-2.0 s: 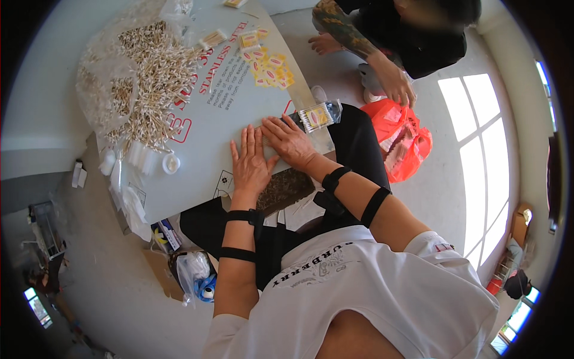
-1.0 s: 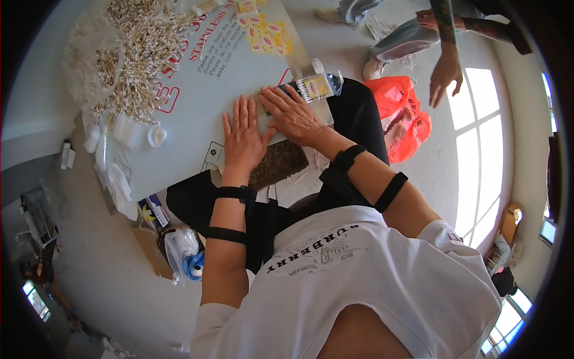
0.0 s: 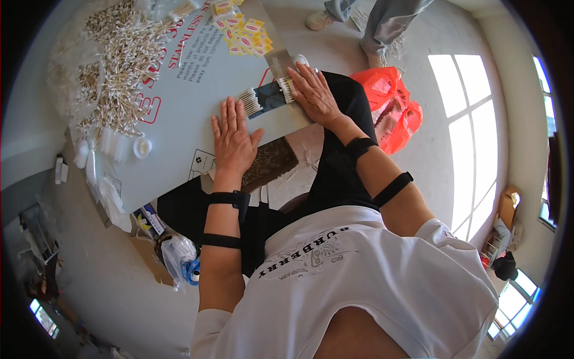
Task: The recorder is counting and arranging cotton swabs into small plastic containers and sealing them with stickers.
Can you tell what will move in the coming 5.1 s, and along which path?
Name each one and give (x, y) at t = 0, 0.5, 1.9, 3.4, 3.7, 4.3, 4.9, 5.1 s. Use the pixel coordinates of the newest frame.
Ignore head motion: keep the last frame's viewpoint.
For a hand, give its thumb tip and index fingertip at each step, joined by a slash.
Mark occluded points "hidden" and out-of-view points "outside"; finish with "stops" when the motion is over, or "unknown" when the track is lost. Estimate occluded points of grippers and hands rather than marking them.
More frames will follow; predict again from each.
bunch of wooden cotton swabs: (248, 103) (271, 95) (281, 92) (276, 93) (276, 93) (278, 93) (272, 96) (273, 97)
left hand: (260, 129)/(238, 101) (283, 122)/(263, 92) (294, 114)/(276, 88) (262, 84)/(249, 69) (259, 80)/(243, 63) (256, 81)/(248, 64) (265, 101)/(265, 97) (265, 99)/(265, 95)

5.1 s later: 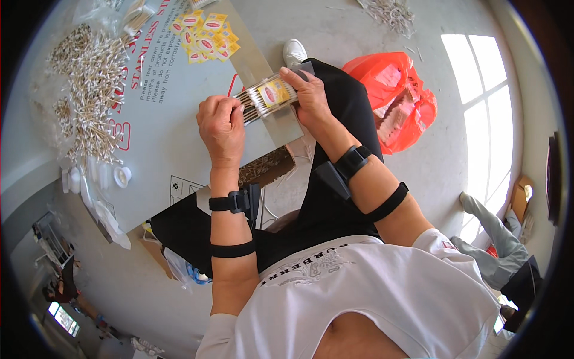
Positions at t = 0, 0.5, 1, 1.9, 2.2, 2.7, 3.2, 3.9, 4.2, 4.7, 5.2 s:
bunch of wooden cotton swabs: (248, 106) (247, 106) (249, 104) (248, 107) (260, 99) (252, 102) (255, 102) (264, 97) (262, 97) (260, 97) hidden
left hand: (240, 108)/(238, 106) (238, 99)/(226, 79) (226, 94)/(215, 69) (216, 100)/(205, 73) (226, 95)/(216, 66) (219, 88)/(214, 63) (223, 91)/(219, 66) (216, 91)/(219, 65) (219, 88)/(221, 63) (239, 106)/(227, 85) (286, 111)/(253, 77)

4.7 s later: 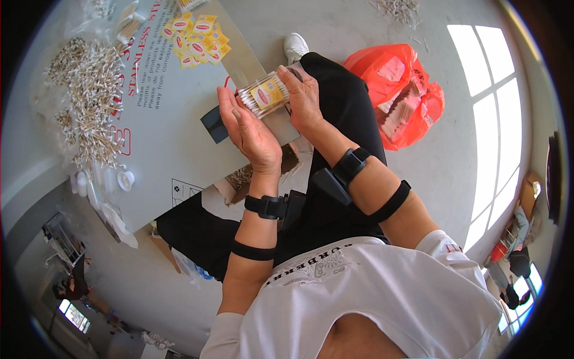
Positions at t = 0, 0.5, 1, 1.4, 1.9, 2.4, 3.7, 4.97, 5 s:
clear swab packet with yellow label: (267, 93) (271, 91) (274, 90) (274, 89) (277, 86) (272, 90) (275, 88) (280, 87) (280, 87)
left hand: (232, 111)/(222, 88) (283, 111)/(248, 79) (286, 118)/(248, 82) (283, 118)/(255, 80) (289, 126)/(260, 89) (268, 112)/(228, 90) (280, 123)/(240, 99) (272, 114)/(255, 81) (272, 113)/(255, 81)
right hand: (280, 67)/(279, 79) (282, 67)/(278, 79) (270, 86)/(274, 85) (277, 80)/(278, 84) (282, 90)/(287, 92) (292, 68)/(288, 83) (279, 69)/(280, 75) (287, 65)/(287, 71) (287, 65)/(286, 71)

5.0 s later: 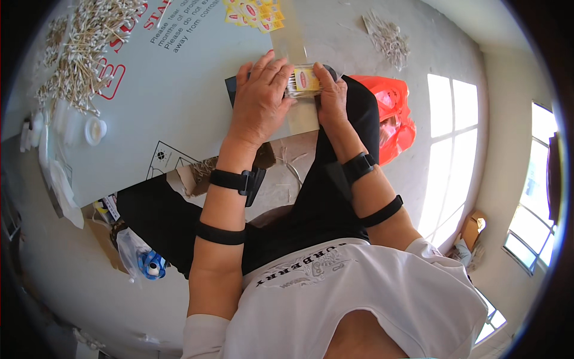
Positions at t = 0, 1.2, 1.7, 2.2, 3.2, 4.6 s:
clear swab packet with yellow label: (306, 80) (302, 80) (299, 79) (297, 80) (289, 80) (295, 79)
left hand: (289, 101)/(292, 65) (285, 90)/(283, 63) (296, 94)/(281, 57) (295, 94)/(279, 57) (290, 100)/(259, 63) (288, 97)/(280, 60)
right hand: (317, 63)/(312, 68) (319, 62)/(308, 72) (321, 63)/(309, 72) (316, 60)/(305, 70) (318, 63)/(311, 72) (309, 83)/(314, 89)

